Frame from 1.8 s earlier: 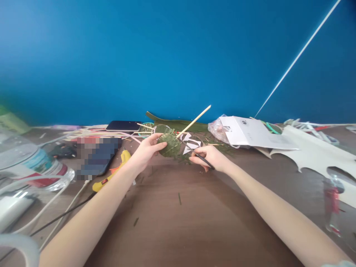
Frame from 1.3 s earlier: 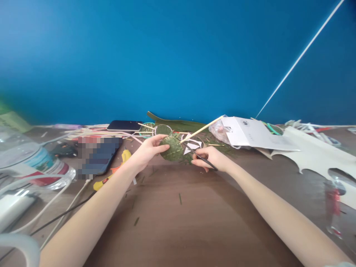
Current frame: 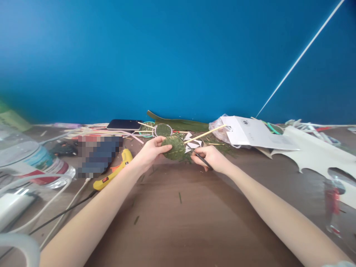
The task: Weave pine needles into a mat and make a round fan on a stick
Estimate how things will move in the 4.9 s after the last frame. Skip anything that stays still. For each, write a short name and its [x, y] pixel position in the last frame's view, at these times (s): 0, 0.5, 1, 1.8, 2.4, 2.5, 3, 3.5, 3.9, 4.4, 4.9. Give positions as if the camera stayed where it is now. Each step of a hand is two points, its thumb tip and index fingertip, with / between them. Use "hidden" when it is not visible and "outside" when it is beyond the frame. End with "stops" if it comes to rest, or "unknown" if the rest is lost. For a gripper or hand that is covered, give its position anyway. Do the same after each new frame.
round green woven fan on a stick: [175, 148] [177, 150] [177, 151] [174, 151] [173, 154] [173, 154] [173, 155] stops
left hand: [174, 146]/[173, 141] [176, 148]/[174, 144] [176, 149]/[175, 145] [175, 147]/[176, 143] [176, 150]/[177, 147] [176, 151]/[176, 147] [176, 151]/[178, 146] [176, 153]/[178, 148] stops
right hand: [192, 159]/[196, 163] [191, 160]/[197, 164] [194, 161]/[196, 164] [192, 161]/[196, 165] [193, 163]/[195, 166] [193, 163]/[194, 166] [194, 162]/[198, 166] [189, 166]/[195, 169] [189, 166]/[195, 169] [188, 164]/[194, 168] [189, 163]/[197, 168]

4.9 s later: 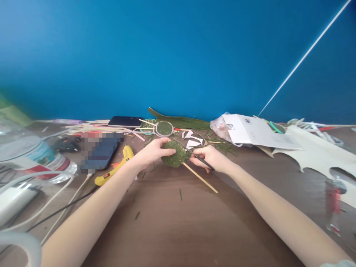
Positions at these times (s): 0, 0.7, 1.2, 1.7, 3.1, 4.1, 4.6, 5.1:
round green woven fan on a stick: [175, 154] [175, 157] [175, 158] [172, 148] [178, 147] [172, 167] [183, 176] [182, 177]
black-handled scissors: [194, 156] [194, 157] [195, 158] [197, 152] [195, 155] [206, 153] [205, 159] [203, 145]
left hand: [179, 151]/[179, 148] [180, 154]/[180, 150] [180, 155]/[180, 151] [175, 144]/[175, 141] [178, 144]/[175, 142] [178, 163]/[179, 160] [183, 173]/[191, 163] [171, 156]/[175, 145]
right hand: [190, 160]/[198, 165] [189, 163]/[196, 166] [189, 163]/[197, 167] [192, 158]/[195, 161] [188, 158]/[192, 163] [196, 157]/[199, 148] [197, 167]/[195, 156] [192, 147]/[192, 140]

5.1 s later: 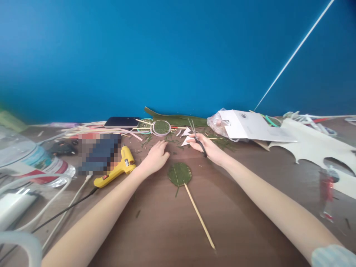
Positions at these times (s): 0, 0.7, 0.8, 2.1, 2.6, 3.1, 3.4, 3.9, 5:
round green woven fan on a stick: [180, 174] [180, 174] [180, 174] [180, 174] [180, 174] [180, 174] [180, 174] [180, 174] [167, 156]
black-handled scissors: [198, 142] [193, 148] [193, 151] stops
yellow hot glue gun: [121, 166] [121, 166] [121, 166] [121, 166] [129, 161] [182, 138] [186, 119] [199, 108] [242, 100]
left hand: [168, 154]/[173, 144] [161, 149]/[164, 142] [157, 146]/[162, 141] [130, 150]/[135, 149] [120, 175]/[126, 162] [187, 151]/[174, 139] [190, 140]/[169, 133] [158, 144]/[155, 147] [161, 148]/[163, 150]
right hand: [189, 144]/[189, 138] [190, 155]/[188, 141] [193, 160]/[191, 144] unknown

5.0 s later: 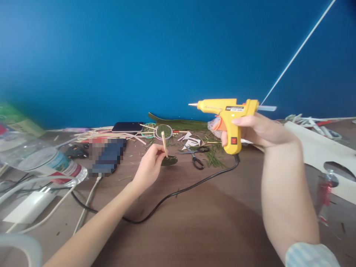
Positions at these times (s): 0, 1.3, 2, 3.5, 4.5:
round green woven fan on a stick: [169, 160] [167, 168] [166, 169] [164, 168] [163, 168]
yellow hot glue gun: [228, 117] [199, 157] stops
left hand: [162, 153]/[164, 154] [160, 156]/[163, 156] [160, 156]/[162, 156] [157, 153]/[158, 154] [155, 153]/[156, 153]
right hand: [228, 123]/[214, 127] [197, 166]/[197, 170] [198, 166]/[199, 170] [201, 164]/[202, 169] [200, 166]/[202, 170]

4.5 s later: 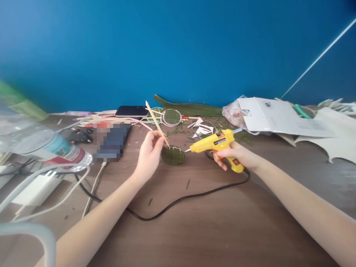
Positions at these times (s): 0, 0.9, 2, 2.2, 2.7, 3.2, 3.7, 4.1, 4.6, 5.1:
round green woven fan on a stick: [173, 156] [156, 142] [148, 147] [151, 150] [156, 153] [156, 151] [161, 152] stops
yellow hot glue gun: [219, 145] [188, 171] [185, 184] stops
long pale pink strip: hidden hidden hidden hidden [166, 119] [198, 136] [200, 135] [199, 129] [200, 139] [202, 141]
left hand: [163, 138]/[164, 139] [142, 123]/[143, 124] [142, 125]/[142, 126] [147, 127]/[147, 129] [153, 131]/[154, 133] [152, 130]/[153, 132] [157, 138]/[155, 136] stops
right hand: [215, 155]/[218, 159] [197, 179]/[196, 175] [161, 120]/[156, 123] [148, 125]/[149, 122] [174, 117]/[174, 120] [236, 127]/[231, 128] [183, 137]/[183, 138] [193, 131]/[190, 131] [192, 140]/[187, 142] [192, 141]/[186, 143]

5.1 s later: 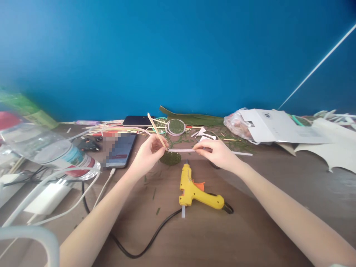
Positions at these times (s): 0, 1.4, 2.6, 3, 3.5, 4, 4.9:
round green woven fan on a stick: [171, 159] [170, 158] [172, 155] [174, 155] [177, 156] [182, 161] [185, 162]
left hand: [166, 148]/[165, 145] [168, 147]/[167, 148] [164, 141]/[161, 143] [164, 141]/[160, 142] [167, 142]/[163, 142] [175, 147]/[171, 147] [181, 157]/[177, 153]
right hand: [198, 150]/[193, 152] [196, 152]/[191, 154] [197, 150]/[189, 149] [197, 151]/[190, 150] [191, 156]/[190, 150] [191, 155]/[188, 153] [194, 153]/[191, 154]

